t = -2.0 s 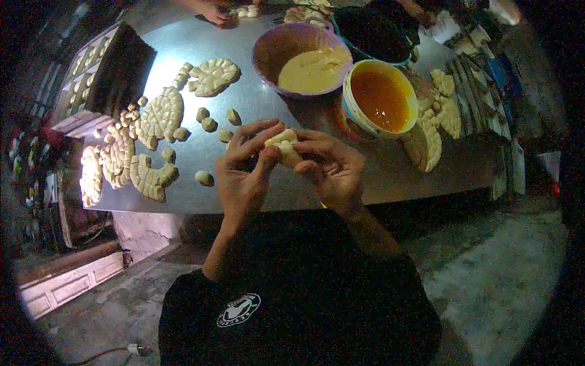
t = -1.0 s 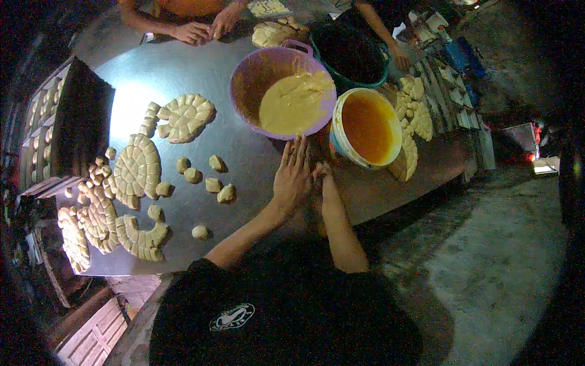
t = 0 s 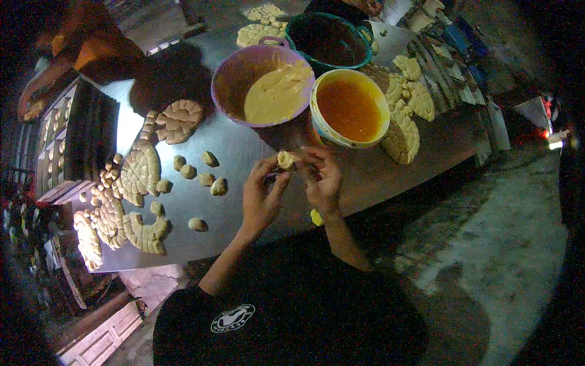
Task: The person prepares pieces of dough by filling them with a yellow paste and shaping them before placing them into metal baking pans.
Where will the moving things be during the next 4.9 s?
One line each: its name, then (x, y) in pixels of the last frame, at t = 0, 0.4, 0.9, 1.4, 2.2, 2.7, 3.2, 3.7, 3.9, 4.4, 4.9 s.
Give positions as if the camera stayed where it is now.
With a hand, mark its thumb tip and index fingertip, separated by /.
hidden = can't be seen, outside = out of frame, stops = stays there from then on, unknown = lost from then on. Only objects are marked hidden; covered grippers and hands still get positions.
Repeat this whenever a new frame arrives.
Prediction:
small dough piece: (286, 160) (284, 194) (282, 149) (263, 157) (208, 180) (236, 249) (217, 250) (192, 218) stops
left hand: (288, 175)/(282, 156) (284, 200)/(277, 183) (278, 179)/(272, 164) (301, 156)/(296, 133) (209, 172)/(220, 171) (247, 248)/(248, 227) (220, 244)/(232, 230) (172, 223)/(172, 213) (166, 213)/(171, 207) (198, 207)/(194, 195) (282, 266)/(282, 213)
right hand: (300, 163)/(305, 150) (296, 198)/(296, 179) (293, 145)/(287, 144) (314, 149)/(308, 148) (230, 195)/(209, 183) (244, 237)/(244, 220) (230, 263)/(211, 233) (202, 221)/(199, 208) (201, 217)/(200, 211) (227, 193)/(225, 182) (273, 204)/(270, 177)

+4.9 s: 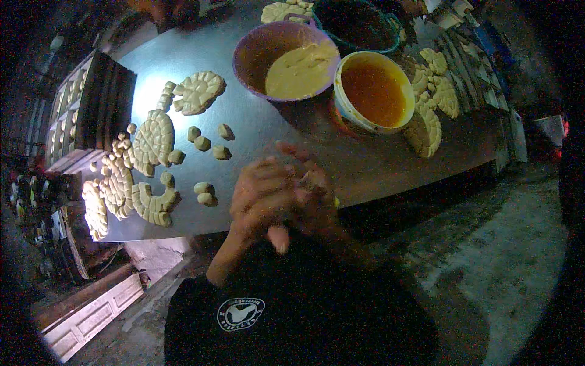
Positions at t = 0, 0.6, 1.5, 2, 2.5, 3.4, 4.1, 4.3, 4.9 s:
small dough piece: hidden hidden (258, 83) (215, 134) (263, 168) (185, 203) (201, 180) stops
small dough piece: (220, 152) (220, 152) (220, 152) (220, 152) (220, 152) (220, 152) (220, 152) (218, 151) (257, 164)
left hand: (291, 248)/(297, 189) (243, 150)/(258, 150) (218, 144)/(217, 130) (199, 136)/(226, 132) (262, 169)/(271, 156) (193, 190)/(205, 185) (178, 189)/(182, 182) (174, 180)/(180, 175) (247, 171)/(247, 163)
right hand: (287, 180)/(286, 152) (309, 88)/(300, 75) (258, 63)/(264, 70) (229, 132)/(228, 115) (289, 191)/(271, 177) (188, 212)/(162, 187) (209, 176)/(209, 172) (215, 168)/(214, 163) (257, 175)/(257, 159)

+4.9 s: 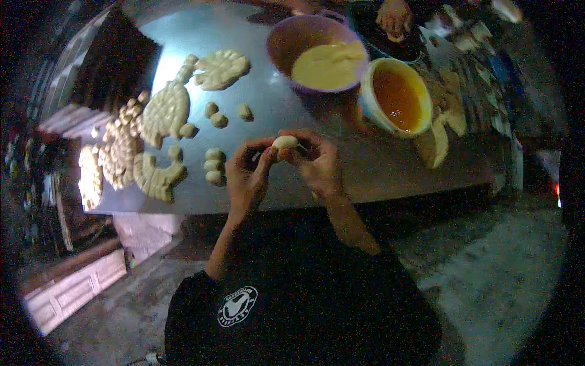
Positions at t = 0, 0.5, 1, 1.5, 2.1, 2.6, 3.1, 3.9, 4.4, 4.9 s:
small dough piece: (285, 143) (344, 188) (374, 135) (388, 107) (307, 111) (323, 172) (330, 206) (219, 197) (228, 173) (228, 173)
small dough piece: (244, 112) (244, 112) (244, 112) (244, 112) (244, 112) (244, 112) (244, 112) (244, 112) (244, 112) (236, 126)
left hand: (273, 149)/(272, 141) (356, 222)/(369, 183) (331, 153)/(339, 140) (311, 121)/(322, 125) (282, 112)/(294, 109) (317, 157)/(316, 155) (326, 206)/(323, 187) (219, 184)/(224, 185) (183, 162)/(188, 157) (217, 135)/(217, 129)
right hand: (284, 153)/(285, 138) (357, 184)/(372, 141) (384, 95)/(383, 86) (404, 87)/(386, 93) (324, 124)/(321, 97) (330, 185)/(331, 175) (322, 201)/(327, 182) (221, 198)/(228, 173) (244, 158)/(248, 144) (244, 125)/(237, 119)

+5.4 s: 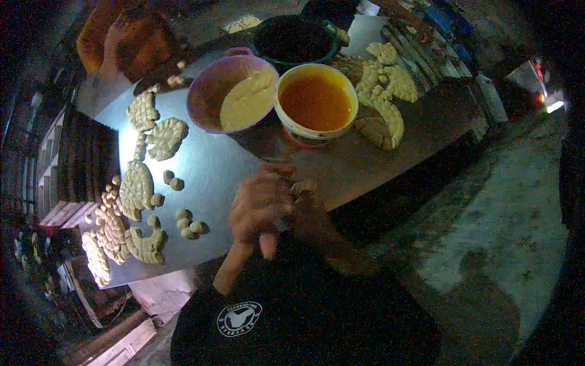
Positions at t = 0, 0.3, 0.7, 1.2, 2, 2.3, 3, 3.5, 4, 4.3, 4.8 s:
small dough piece: (197, 227) (197, 227) (197, 227) (197, 227) (197, 227) (197, 227) (197, 227) (197, 227) (197, 227) (190, 230) (182, 219)
small dough piece: (219, 188) (257, 186) (268, 152) (280, 117) (205, 180) (232, 215) (220, 234) (206, 247) (190, 209) stops
left hand: (282, 229)/(261, 186) (270, 192)/(262, 156) (264, 174)/(259, 157) (228, 156)/(236, 149) (202, 191)/(203, 170) (217, 204)/(226, 198) (210, 223)/(217, 213) (199, 240)/(203, 238) (164, 233)/(169, 228) (175, 242)/(182, 237) (184, 232)/(163, 220)
right hand: (267, 204)/(268, 173) (273, 184)/(273, 143) (285, 114)/(286, 100) (278, 95)/(279, 97) (212, 193)/(198, 180) (242, 229)/(222, 222) (221, 244)/(197, 221) (198, 253)/(199, 236) (210, 225)/(213, 213) (191, 235)/(189, 220) (206, 234)/(197, 213)

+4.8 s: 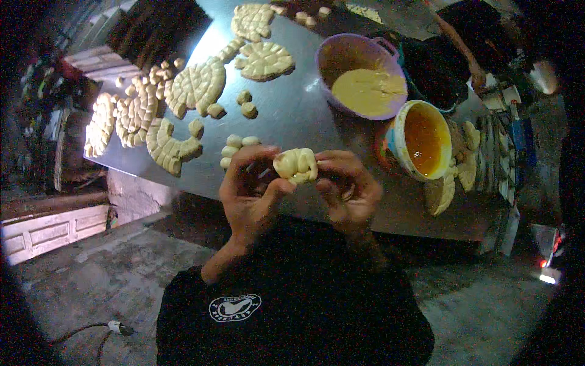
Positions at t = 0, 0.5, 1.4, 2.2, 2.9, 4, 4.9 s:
small dough piece: (296, 166) (359, 197) (210, 114) (191, 111) (244, 132) (260, 139) (198, 106)
left hand: (293, 181)/(269, 149) (359, 235)/(346, 179) (202, 119)/(211, 105) (185, 139)/(186, 107) (246, 142)/(239, 110) (255, 138)/(258, 132) (192, 112)/(189, 100)
right hand: (314, 199)/(322, 172) (363, 220)/(379, 192) (219, 116)/(224, 96) (200, 108)/(209, 94) (255, 156)/(255, 136) (260, 132)/(274, 113) (199, 116)/(203, 96)

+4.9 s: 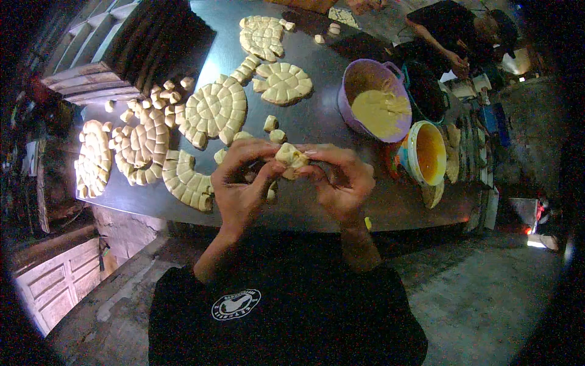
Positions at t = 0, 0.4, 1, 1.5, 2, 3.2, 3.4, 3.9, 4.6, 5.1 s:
small dough piece: (291, 159) (326, 177) (385, 210) (397, 216) (412, 235) (321, 214) (296, 221) (285, 174) (282, 197) (283, 198)
small dough piece: hidden hidden hidden (286, 171) (286, 171) (286, 171) (286, 171) (284, 165) (282, 188) (285, 187)
left hand: (279, 163)/(274, 150) (326, 185)/(321, 158) (379, 214)/(376, 190) (394, 208)/(386, 190) (406, 225)/(401, 217) (314, 206)/(312, 203) (295, 206)/(293, 204) (253, 158)/(253, 150) (246, 160)/(247, 151) (250, 187)/(251, 181)
right hand: (302, 173)/(306, 152) (331, 192)/(335, 176) (388, 226)/(391, 207) (394, 229)/(405, 221) (408, 236)/(418, 235) (316, 217)/(323, 193) (296, 219)/(295, 200) (290, 166)/(289, 155) (279, 209)/(280, 169) (272, 137)/(276, 127)

